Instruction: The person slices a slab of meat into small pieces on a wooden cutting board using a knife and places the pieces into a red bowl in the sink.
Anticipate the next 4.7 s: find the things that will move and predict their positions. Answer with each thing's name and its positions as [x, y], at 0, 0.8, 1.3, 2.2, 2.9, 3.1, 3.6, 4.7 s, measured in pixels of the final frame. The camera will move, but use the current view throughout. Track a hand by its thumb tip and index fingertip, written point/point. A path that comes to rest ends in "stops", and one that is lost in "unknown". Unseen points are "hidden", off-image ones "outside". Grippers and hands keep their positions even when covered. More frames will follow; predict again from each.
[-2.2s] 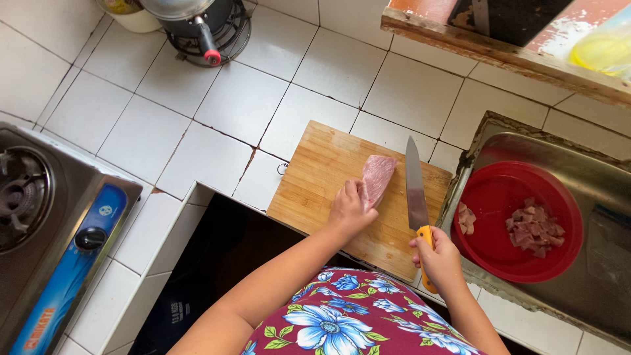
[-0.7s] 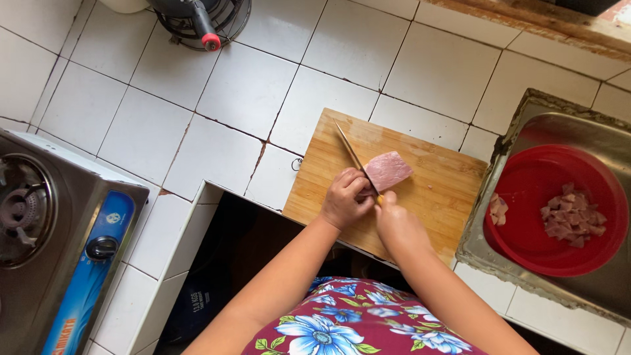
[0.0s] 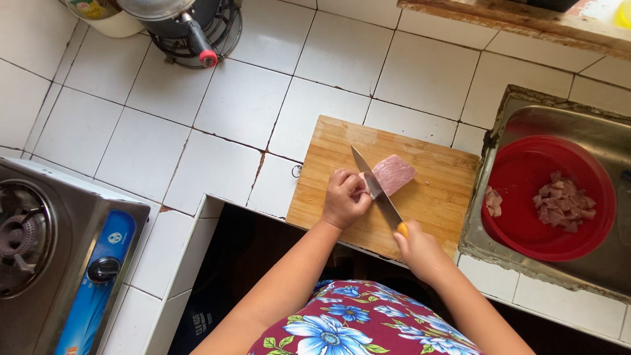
kitchen knife with yellow handle: [385, 205] [389, 215] [366, 193] [360, 177] [403, 227] [395, 205] [398, 193] [391, 209]
meat chunk with white fat: hidden hidden hidden hidden [341, 176] [350, 189] [350, 189] [369, 193]
left hand: [365, 192]/[362, 190] [366, 205]/[357, 188] [361, 204]/[351, 190] [366, 205]/[357, 199] [349, 185]/[330, 158] [351, 188]/[335, 164] [345, 187]/[340, 177] [365, 190]/[353, 180]
right hand: [394, 230]/[402, 226] [402, 248]/[414, 247] [380, 226]/[386, 223] [375, 200]/[378, 199] [417, 258]/[426, 252] [409, 233]/[421, 230] [413, 221]/[423, 219] [401, 235]/[410, 232]

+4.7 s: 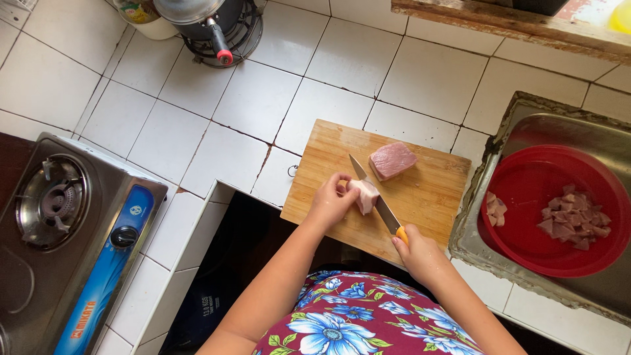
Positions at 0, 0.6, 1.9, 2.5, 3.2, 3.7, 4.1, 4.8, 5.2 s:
kitchen knife with yellow handle: [386, 212] [380, 220] [375, 226] [381, 219] [354, 198] [384, 212] [378, 236] [376, 230] [359, 203]
meat chunk with white fat: [364, 194] [362, 207] [363, 202] [360, 201] [360, 201] [356, 200] [355, 201] stops
left hand: [359, 191]/[350, 181] [360, 218]/[358, 204] [357, 216]/[356, 209] [354, 215]/[353, 209] [356, 217]/[356, 207] [353, 215]/[351, 207] [354, 216]/[351, 208] [353, 221]/[351, 212] [353, 221]/[349, 211]
right hand: [394, 238]/[405, 237] [395, 251]/[407, 248] [381, 255]/[394, 254] [390, 248]/[405, 249] [366, 221]/[373, 220] [391, 244]/[406, 245] [386, 267]/[402, 269] [398, 258]/[401, 253] [381, 234]/[384, 225]

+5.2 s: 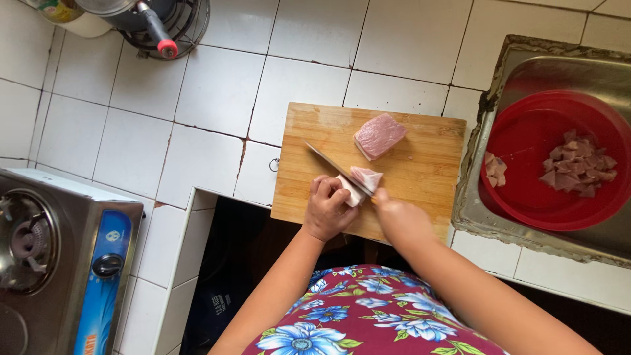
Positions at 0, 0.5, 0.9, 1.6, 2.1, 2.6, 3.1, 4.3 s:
kitchen knife with yellow handle: [356, 182] [409, 202] [395, 211] [409, 189] [439, 183] [428, 200] [420, 209] [417, 221]
meat chunk with white fat: [349, 190] [334, 193] [318, 173] [321, 171] [313, 178] stops
small pink meat slice: [368, 178] [368, 178] [368, 178] [368, 178] [393, 178] [384, 190] [374, 197] [383, 203]
left hand: [353, 204]/[347, 195] [348, 191]/[335, 184] [323, 175]/[315, 166] [321, 185]/[327, 177] [387, 173]/[389, 163] [381, 184]/[382, 176] [360, 194]/[359, 186] [373, 208]/[371, 202]
right hand: [384, 210]/[386, 200] [422, 234]/[431, 235] [413, 238]/[424, 239] [422, 220]/[433, 216] [442, 216]/[449, 218] [436, 237]/[445, 236] [439, 238]/[452, 234] [448, 246]/[460, 238]

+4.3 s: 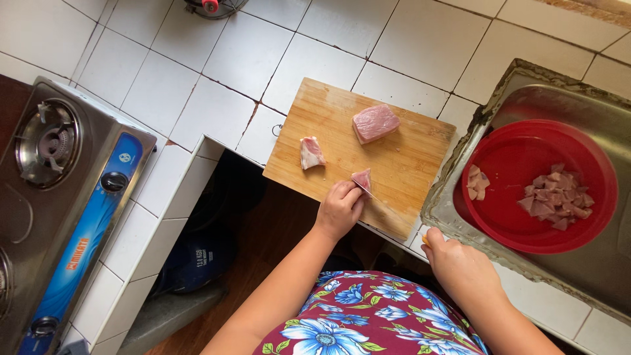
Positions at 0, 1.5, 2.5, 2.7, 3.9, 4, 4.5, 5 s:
kitchen knife with yellow handle: [401, 219] [422, 216] [439, 217] [424, 221] [400, 205] [410, 200] [453, 199] [502, 218]
small pink meat slice: [361, 181] [362, 178] [386, 191] [380, 192] [355, 182] [352, 184] [416, 180] [428, 176]
tiny pink meat scrap: hidden hidden [407, 149] [407, 149] [407, 149] [407, 149] [412, 154] [415, 171]
left hand: [362, 198]/[361, 191] [353, 172]/[349, 162] [373, 187]/[371, 172] [370, 188]/[361, 175] [356, 182]/[350, 175] [359, 182]/[354, 170] [402, 183]/[414, 144] [408, 171]/[409, 168]
right hand: [424, 249]/[438, 245] [441, 247]/[455, 244] [452, 250]/[465, 249] [441, 252]/[453, 249] [417, 230]/[428, 225] [419, 225]/[429, 222] [454, 233]/[459, 237] [493, 247]/[493, 255]

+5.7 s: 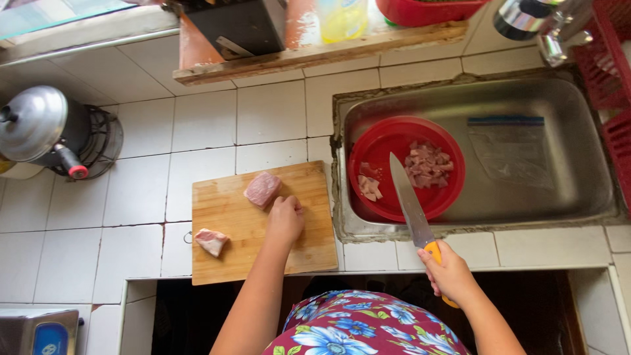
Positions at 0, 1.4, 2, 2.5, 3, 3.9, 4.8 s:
kitchen knife with yellow handle: [418, 225] [322, 245] [291, 250] [288, 239] [290, 237] [249, 248] [269, 258]
meat chunk with white fat: [211, 242] [240, 232] [220, 248] [225, 239] [231, 243] [223, 244] [223, 245]
left hand: [298, 209]/[298, 207] [244, 233]/[219, 230] [229, 252]/[218, 234] [228, 240]/[226, 231] [237, 248]/[229, 247] [235, 254]/[226, 247] [233, 254]/[225, 250]
right hand: [419, 251]/[424, 256] [337, 268]/[347, 264] [303, 276]/[313, 275] [302, 265]/[311, 263] [305, 255]/[316, 249] [267, 265]/[279, 258] [290, 277]/[302, 267]

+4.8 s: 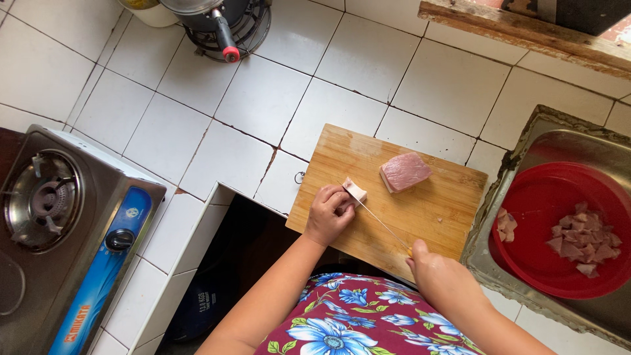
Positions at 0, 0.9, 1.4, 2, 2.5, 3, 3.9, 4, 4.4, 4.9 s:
kitchen knife with yellow handle: [388, 230] [352, 196] [388, 232] [379, 230] [390, 238] [361, 182] [422, 223] [420, 229] [407, 230] [409, 248]
meat chunk with white fat: [352, 193] [347, 193] [351, 194] [347, 195] [342, 197] [338, 191] [332, 179] stops
small strip of fatty meat: hidden [355, 187] [355, 187] [355, 187] [391, 232] [357, 179] [381, 211] [383, 213] [380, 212] [384, 208]
left hand: [351, 206]/[347, 198] [349, 205]/[344, 199] [350, 207]/[346, 199] [350, 209]/[342, 193] [346, 199]/[337, 187] [345, 193]/[335, 177] [378, 204]/[373, 201] [377, 204]/[367, 195] [376, 215]/[373, 202] [376, 213]/[373, 209]
right hand: [407, 261]/[424, 258] [369, 223]/[378, 221] [402, 260]/[415, 260] [396, 257]/[407, 254] [407, 266]/[416, 259] [376, 215]/[382, 200] [428, 257]/[435, 249] [428, 261]/[435, 256] [421, 264]/[434, 261] [423, 284]/[439, 289]

